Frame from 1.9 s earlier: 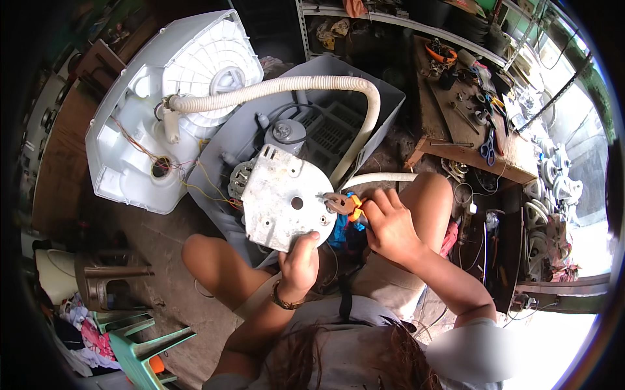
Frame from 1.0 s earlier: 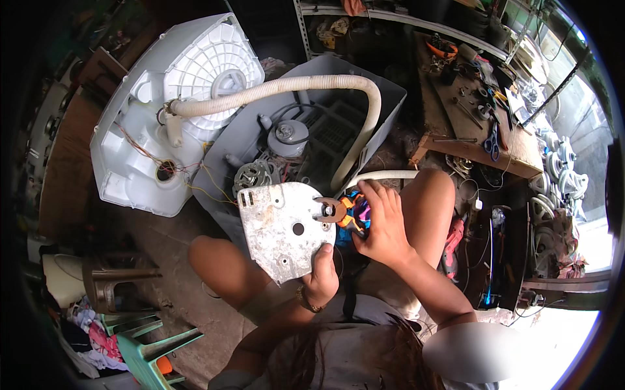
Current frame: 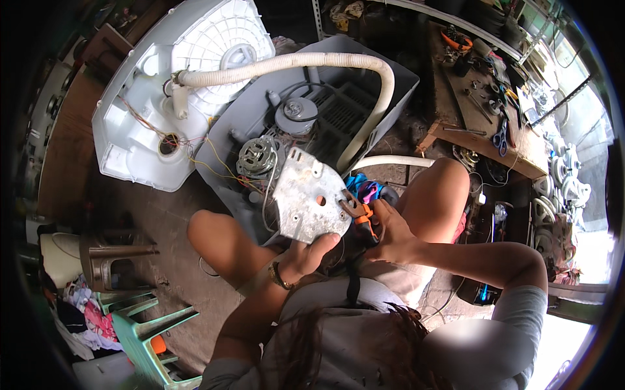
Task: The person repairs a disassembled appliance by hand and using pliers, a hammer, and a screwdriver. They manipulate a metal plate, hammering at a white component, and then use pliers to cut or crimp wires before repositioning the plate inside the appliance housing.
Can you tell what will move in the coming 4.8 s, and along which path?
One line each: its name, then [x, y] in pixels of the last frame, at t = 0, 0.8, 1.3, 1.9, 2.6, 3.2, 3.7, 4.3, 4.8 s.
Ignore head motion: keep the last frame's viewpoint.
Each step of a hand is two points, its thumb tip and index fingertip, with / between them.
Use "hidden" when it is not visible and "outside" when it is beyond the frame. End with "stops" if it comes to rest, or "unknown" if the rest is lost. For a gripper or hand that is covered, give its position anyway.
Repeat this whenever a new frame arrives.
grey metal mounting plate: [310, 197] [391, 169] [412, 180] [348, 156] [329, 184] [329, 162] [357, 169] [375, 179] [324, 171]
orange-handled pliers: [363, 214] [371, 234] [372, 246] [387, 193] [373, 217] [373, 201] [369, 232] [371, 243] [371, 192]
left hand: [334, 234]/[331, 201] [380, 166]/[374, 139] [402, 179]/[389, 147] [338, 209]/[338, 152] [346, 234]/[342, 200] [344, 203]/[339, 164] [336, 152]/[330, 134] [348, 149]/[337, 129] [346, 220]/[326, 178]
right hand: [366, 249]/[366, 210] [388, 262]/[347, 236] [381, 280]/[346, 246] [378, 219]/[384, 186] [368, 250]/[379, 215] [373, 238]/[366, 208] [380, 252]/[348, 229] [373, 274]/[350, 246] [374, 208]/[376, 185]

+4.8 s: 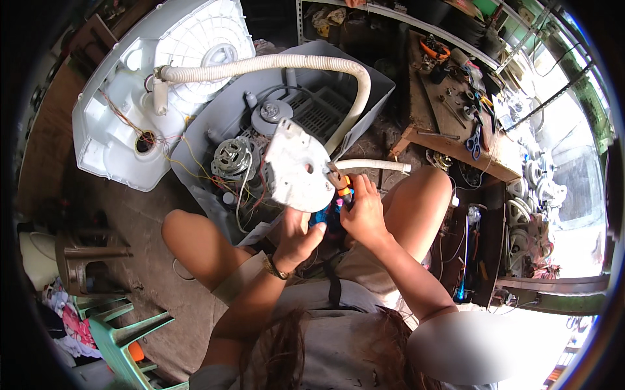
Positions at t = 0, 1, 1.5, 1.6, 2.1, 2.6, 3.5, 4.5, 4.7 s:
grey metal mounting plate: [298, 168] [286, 202] [278, 188] [284, 184] [336, 160] [369, 172] [355, 153] [290, 195] [286, 197]
orange-handled pliers: [345, 190] [332, 219] [332, 208] [336, 201] [344, 225] [353, 236] [346, 224] [345, 233] [344, 236]
left hand: [320, 216]/[300, 175] [317, 229]/[309, 208] [311, 226]/[308, 200] [306, 228]/[304, 190] [309, 155]/[321, 138] [353, 167]/[352, 151] [337, 142]/[332, 120] [312, 241]/[309, 205] [307, 241]/[304, 203]
right hand: [347, 207]/[349, 183] [340, 248]/[338, 209] [344, 239]/[338, 201] [344, 226]/[340, 190] [357, 244]/[324, 228] [360, 264]/[332, 237] [364, 254]/[328, 231] [349, 270]/[347, 228] [348, 276]/[346, 231]

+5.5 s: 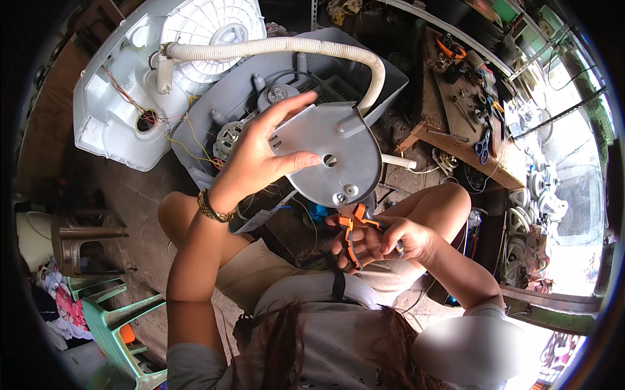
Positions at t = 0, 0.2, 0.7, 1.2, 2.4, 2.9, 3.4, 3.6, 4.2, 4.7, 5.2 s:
grey metal mounting plate: [327, 154] [332, 157] [337, 158] [337, 162] [287, 175] [334, 119] [324, 158] [322, 162] [312, 163] [274, 178] [282, 178]
orange-handled pliers: [353, 220] [356, 224] [358, 225] [352, 222] [345, 221] [372, 184] [366, 219] [367, 222] [359, 225] [362, 215] [344, 230]
left hand: [317, 159]/[308, 96] [330, 145]/[332, 105] [341, 123]/[349, 104] [336, 133]/[341, 115] [307, 221]/[302, 182] [304, 154]/[274, 111] [331, 146]/[344, 110] [336, 148]/[335, 125] [321, 144]/[314, 127] [245, 146]/[247, 133] [247, 163]/[246, 152]
right hand: [388, 251]/[331, 224] [390, 252]/[331, 228] [384, 244]/[336, 237] [364, 241]/[338, 220] [352, 259]/[354, 206] [406, 228]/[356, 194] [419, 254]/[347, 225] [425, 256]/[346, 235] [405, 270]/[356, 225] [376, 265]/[352, 228] [355, 273]/[335, 242]

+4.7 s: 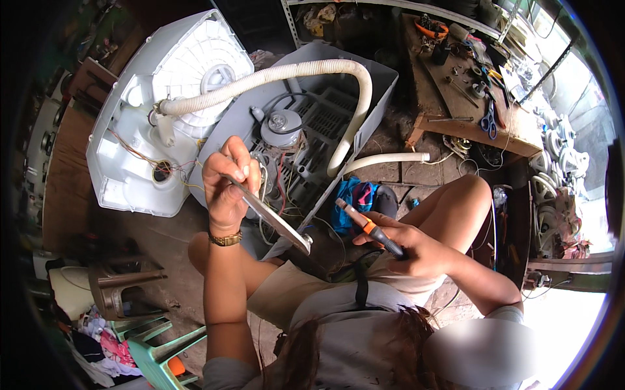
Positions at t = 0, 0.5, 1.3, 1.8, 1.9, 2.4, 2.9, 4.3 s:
grey metal mounting plate: [269, 213] [277, 212] [307, 187] [319, 176] [319, 178] [329, 154] [332, 165] [360, 193]
orange-handled pliers: [368, 226] [358, 242] [359, 232] [363, 231] [362, 233] [377, 209] [379, 219] hidden
left hand: [236, 191]/[238, 178] [239, 207]/[239, 195] [311, 175]/[304, 157] [307, 160]/[318, 143] [313, 164]/[325, 152] [309, 144]/[320, 136] [287, 162]/[297, 143] [351, 201]/[348, 194]
right hand: [391, 271]/[360, 241] [370, 283]/[344, 257] [371, 260]/[367, 256] [377, 261]/[355, 238] [376, 266]/[354, 247] [381, 240]/[368, 216] [381, 243]/[373, 219] [430, 236]/[432, 230]

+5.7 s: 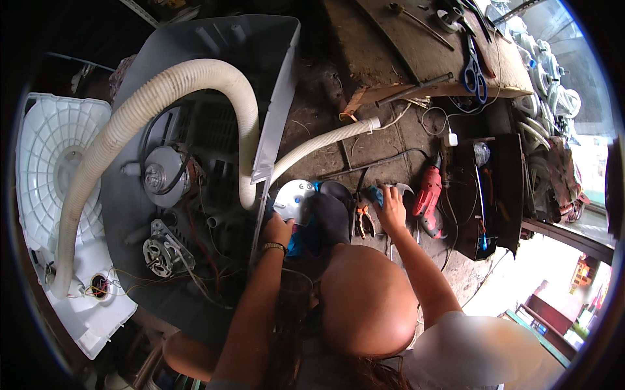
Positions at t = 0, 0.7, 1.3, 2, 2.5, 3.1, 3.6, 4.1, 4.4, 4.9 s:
grey metal mounting plate: [295, 202] [295, 215] stops
blue-handled screwdriver: [376, 196] [323, 169] [306, 158] [312, 167] [314, 165] [317, 172] [317, 170] [316, 168] [322, 166] [331, 165]
claw hammer: [396, 207] [396, 207] [398, 202] [407, 197] [407, 194] [346, 175] [374, 191] [430, 181] [412, 187] [394, 182]
left hand: [294, 220]/[280, 219] [333, 181]/[333, 151] [321, 167]/[318, 152] [318, 179]/[323, 171] [321, 178]/[325, 173] [325, 180]/[329, 178] [327, 180]/[330, 177] [324, 179]/[328, 174] [328, 179]/[332, 174] [332, 179]/[337, 175]
right hand: [377, 204]/[383, 187] [361, 160]/[365, 145] [394, 201]/[410, 190] [404, 198]/[413, 185] [405, 196]/[409, 185] [358, 163]/[360, 147] [406, 149]/[398, 153] [427, 173]/[422, 177] [410, 179]/[405, 182] [393, 180]/[390, 185]

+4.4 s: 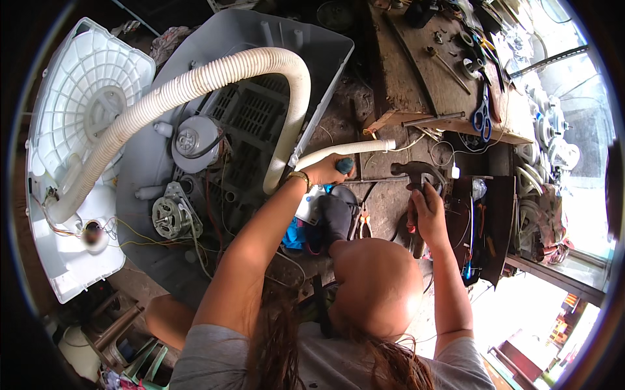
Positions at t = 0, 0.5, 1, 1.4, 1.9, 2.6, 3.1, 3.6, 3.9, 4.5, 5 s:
blue-handled screwdriver: [344, 166] [351, 168] [350, 173] [350, 176] [337, 194] [337, 160] [340, 171] [335, 173] [345, 178] [381, 190] [363, 188]
claw hammer: [418, 190] [404, 187] [398, 184] [538, 173] [450, 193] [422, 198] [405, 192] [521, 133] [399, 182] [418, 173] [398, 177]
left hand: [343, 181]/[347, 178] [346, 183]/[351, 179] [346, 186]/[352, 183] [343, 189]/[350, 186] [333, 204]/[339, 197] [346, 174]/[342, 170] [343, 185]/[342, 181] [341, 187]/[340, 184] [343, 194]/[345, 188] [312, 199]/[303, 181] [301, 212]/[294, 195]
right hand: [415, 189]/[410, 192] [401, 189]/[397, 193] [397, 186]/[392, 189] [490, 161]/[490, 160] [442, 194]/[436, 197] [417, 203]/[411, 206] [400, 194]/[396, 199] [497, 155]/[481, 160] [401, 181]/[399, 187] [387, 184]/[401, 178] [372, 182]/[386, 180]

